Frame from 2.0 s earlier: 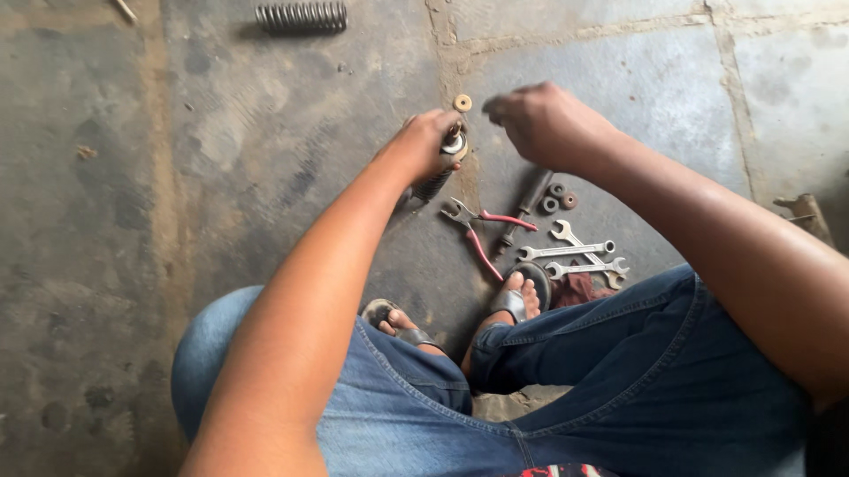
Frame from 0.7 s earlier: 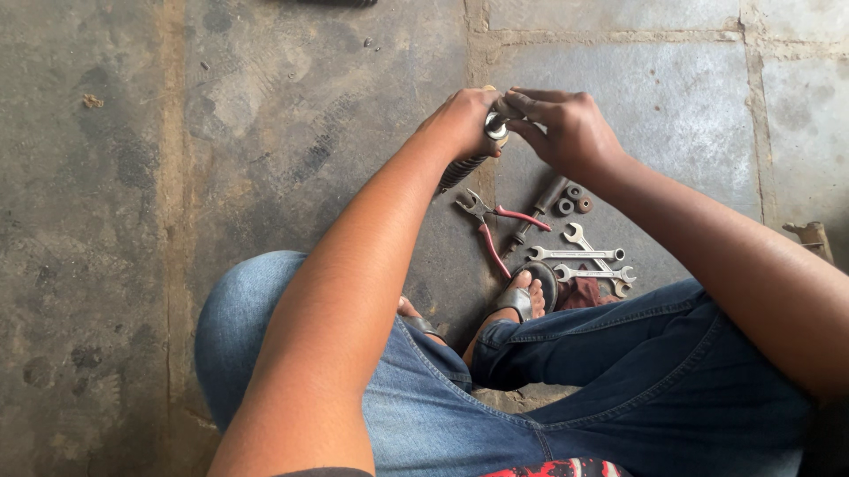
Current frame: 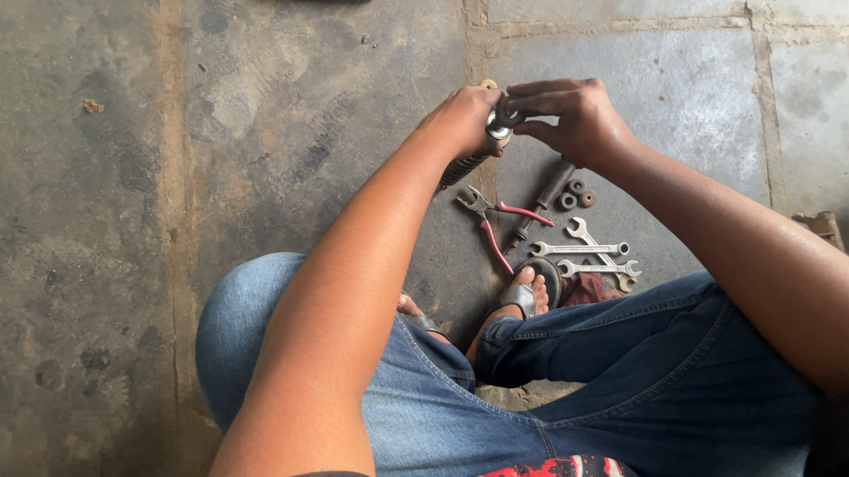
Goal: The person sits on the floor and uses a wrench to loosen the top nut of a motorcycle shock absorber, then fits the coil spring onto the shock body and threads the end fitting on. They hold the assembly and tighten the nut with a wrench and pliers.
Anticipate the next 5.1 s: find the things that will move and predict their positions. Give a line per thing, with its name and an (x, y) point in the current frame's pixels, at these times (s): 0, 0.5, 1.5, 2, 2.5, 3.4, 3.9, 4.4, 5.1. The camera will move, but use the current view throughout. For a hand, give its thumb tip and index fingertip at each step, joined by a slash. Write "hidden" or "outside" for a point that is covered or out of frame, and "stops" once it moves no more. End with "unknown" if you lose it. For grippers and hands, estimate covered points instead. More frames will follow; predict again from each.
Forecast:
shock absorber with coil spring: (474, 156) (471, 158) (481, 165) (478, 167) (482, 174) (468, 158) (464, 160) (465, 162) (471, 163)
round metal end fitting: (511, 111) (508, 116) (518, 136) (512, 139) (515, 151) (503, 131) (503, 130) (499, 136) (516, 123)
left hand: (499, 160)/(503, 111) (495, 162)/(508, 108) (499, 171)/(510, 117) (500, 171)/(509, 123) (500, 183)/(510, 137) (488, 128)/(501, 115) (494, 123)/(496, 126) (499, 123)/(488, 125) (500, 174)/(509, 107)
right hand: (516, 132)/(509, 105) (513, 133)/(506, 103) (532, 145)/(515, 118) (519, 147)/(508, 125) (523, 157)/(512, 144) (503, 154)/(497, 119) (505, 152)/(497, 121) (508, 151)/(497, 125) (520, 144)/(513, 105)

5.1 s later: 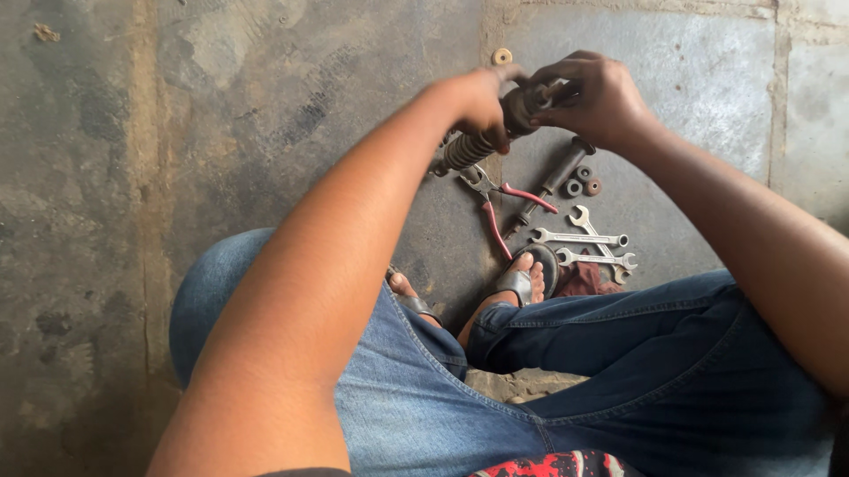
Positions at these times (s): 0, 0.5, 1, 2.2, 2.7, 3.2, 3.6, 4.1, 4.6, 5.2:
shock absorber with coil spring: (483, 138) (494, 146) (499, 149) (497, 147) (477, 140) (475, 141) (476, 143) (477, 145) (481, 150) (490, 154)
round metal end fitting: (537, 98) (530, 103) (536, 112) (533, 110) (568, 63) (546, 72) (527, 87) (526, 99) (521, 122) (525, 128)
left hand: (513, 152)/(528, 79) (518, 156)/(529, 93) (515, 162)/(535, 113) (508, 160)/(522, 106) (495, 149)/(515, 90) (496, 151)/(515, 89) (497, 150)/(514, 96) (500, 155)/(516, 101) (497, 159)/(517, 120) (499, 169)/(525, 129)
right hand: (539, 121)/(536, 77) (532, 122)/(527, 85) (538, 124)/(529, 98) (522, 122)/(523, 96) (563, 56)/(549, 48) (546, 76)/(532, 53) (529, 115)/(509, 66) (520, 107)/(511, 89) (537, 117)/(512, 111) (534, 130)/(522, 122)

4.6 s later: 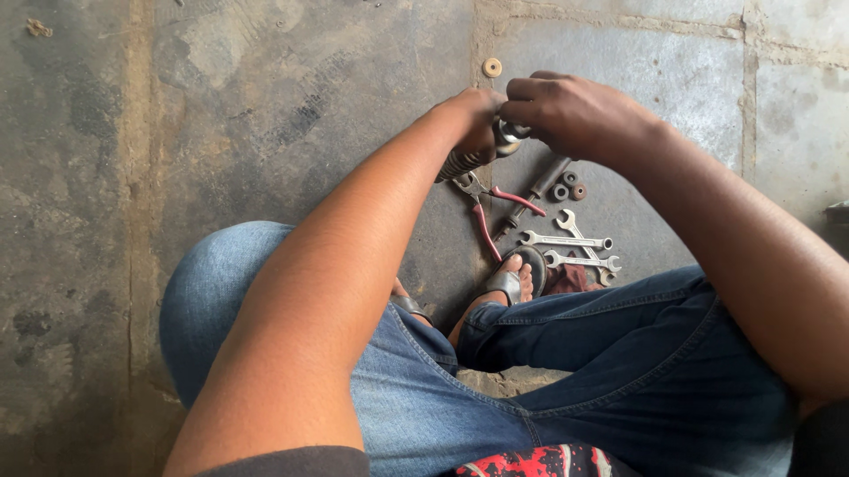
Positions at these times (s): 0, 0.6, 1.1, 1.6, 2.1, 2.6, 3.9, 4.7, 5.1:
shock absorber with coil spring: (474, 155) (483, 159) (482, 161) (477, 146) (462, 148) (462, 144) (457, 150) (466, 159) (452, 161)
round metal end fitting: (513, 127) (516, 133) (512, 134) (513, 112) (499, 115) (484, 115) (470, 130) (479, 145) (479, 141)
left hand: (488, 164)/(508, 127) (491, 173)/(516, 136) (488, 176)/(515, 138) (496, 162)/(515, 110) (495, 143)/(511, 109) (482, 134)/(491, 106) (451, 134)/(481, 123) (461, 175)/(483, 128) (508, 101)/(489, 96)
right hand: (528, 123)/(504, 116) (525, 135)/(514, 127) (524, 137)/(517, 133) (521, 118)/(512, 97) (515, 131)/(509, 105) (506, 125)/(497, 112) (458, 177)/(465, 109) (449, 189)/(461, 154) (458, 174)/(467, 148)

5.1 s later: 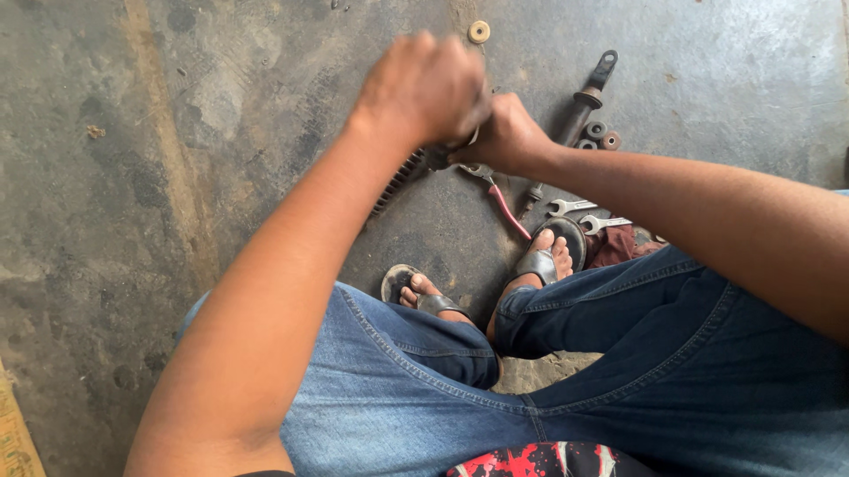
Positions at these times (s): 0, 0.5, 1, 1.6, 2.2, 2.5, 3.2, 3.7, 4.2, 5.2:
shock absorber with coil spring: (447, 148) (446, 139) (453, 140) (446, 134) (439, 133) (444, 130) (442, 131) (443, 140) (451, 140) (438, 136)
round metal end fitting: (457, 126) (458, 119) (469, 112) (458, 95) (445, 95) (458, 89) (448, 96) (451, 115) (465, 107) (442, 89)
left hand: (474, 77)/(453, 77) (481, 95)/(492, 73) (455, 123)/(482, 95) (449, 115)/(469, 76) (432, 107)/(462, 75) (445, 95)/(476, 64) (435, 101)/(456, 76) (436, 116)/(466, 99) (447, 128)/(466, 92) (435, 98)/(452, 95)
right hand: (457, 160)/(460, 130) (458, 159)/(455, 117) (462, 151)/(467, 117) (456, 141)/(459, 96) (463, 92)/(452, 104) (471, 83)/(462, 99) (477, 94)/(457, 91) (470, 123)/(458, 116) (483, 105)/(474, 100) (637, 18)/outside

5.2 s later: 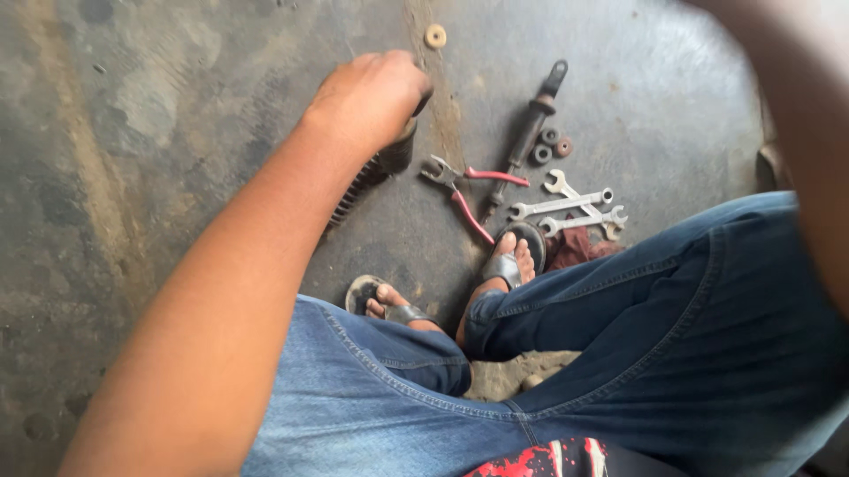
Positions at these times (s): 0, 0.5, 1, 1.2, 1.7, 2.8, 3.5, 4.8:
shock absorber with coil spring: (399, 140) (388, 129) (387, 131) (385, 131) (383, 129) (373, 119) (377, 126) (370, 122)
round metal end fitting: (401, 93) (388, 83) (377, 89) (373, 89) (370, 92) (341, 67) (360, 86) (346, 78)
silver combination wrench: (561, 204) (561, 204) (561, 204) (561, 204) (572, 220) (486, 39) (440, 114) (415, 143)
left hand: (396, 102)/(412, 99) (381, 89)/(386, 68) (375, 105)/(382, 72) (372, 103)/(378, 63) (365, 119)/(383, 67) (357, 90)/(338, 41) (356, 74)/(354, 55) (331, 56)/(336, 62)
right hand: (582, 30)/(577, 12) (538, 162)/(535, 152) (651, 55)/(645, 37) (589, 206)/(578, 167) (591, 216)/(594, 200) (463, 91)/(476, 106) (421, 149)/(428, 160) (411, 149)/(407, 168)

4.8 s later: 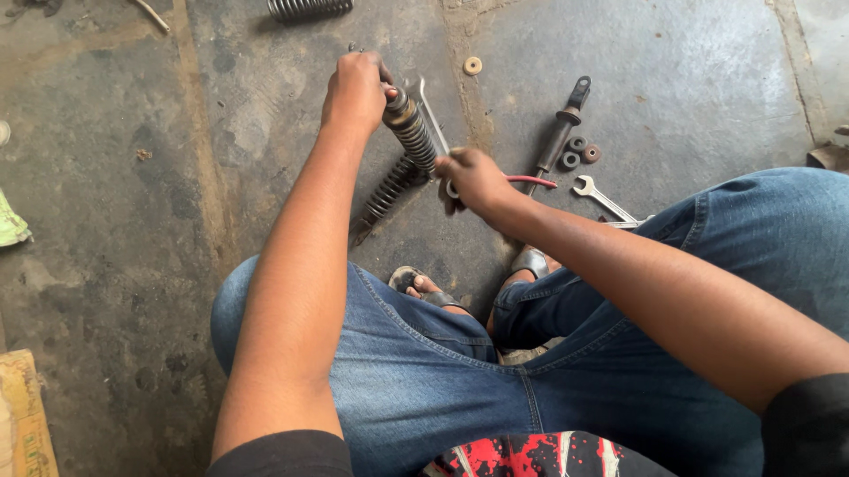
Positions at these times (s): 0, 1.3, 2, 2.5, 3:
silver combination wrench: (434, 130) (441, 117) (456, 113) (446, 118) (498, 77)
left hand: (382, 80)/(386, 86) (381, 70)/(381, 76) (394, 71)/(387, 73) (388, 67)/(387, 68) (389, 64)/(391, 72)
right hand: (444, 152)/(441, 170) (440, 152)/(438, 163) (448, 141)/(448, 150) (450, 141)/(447, 158) (476, 105)/(471, 122)

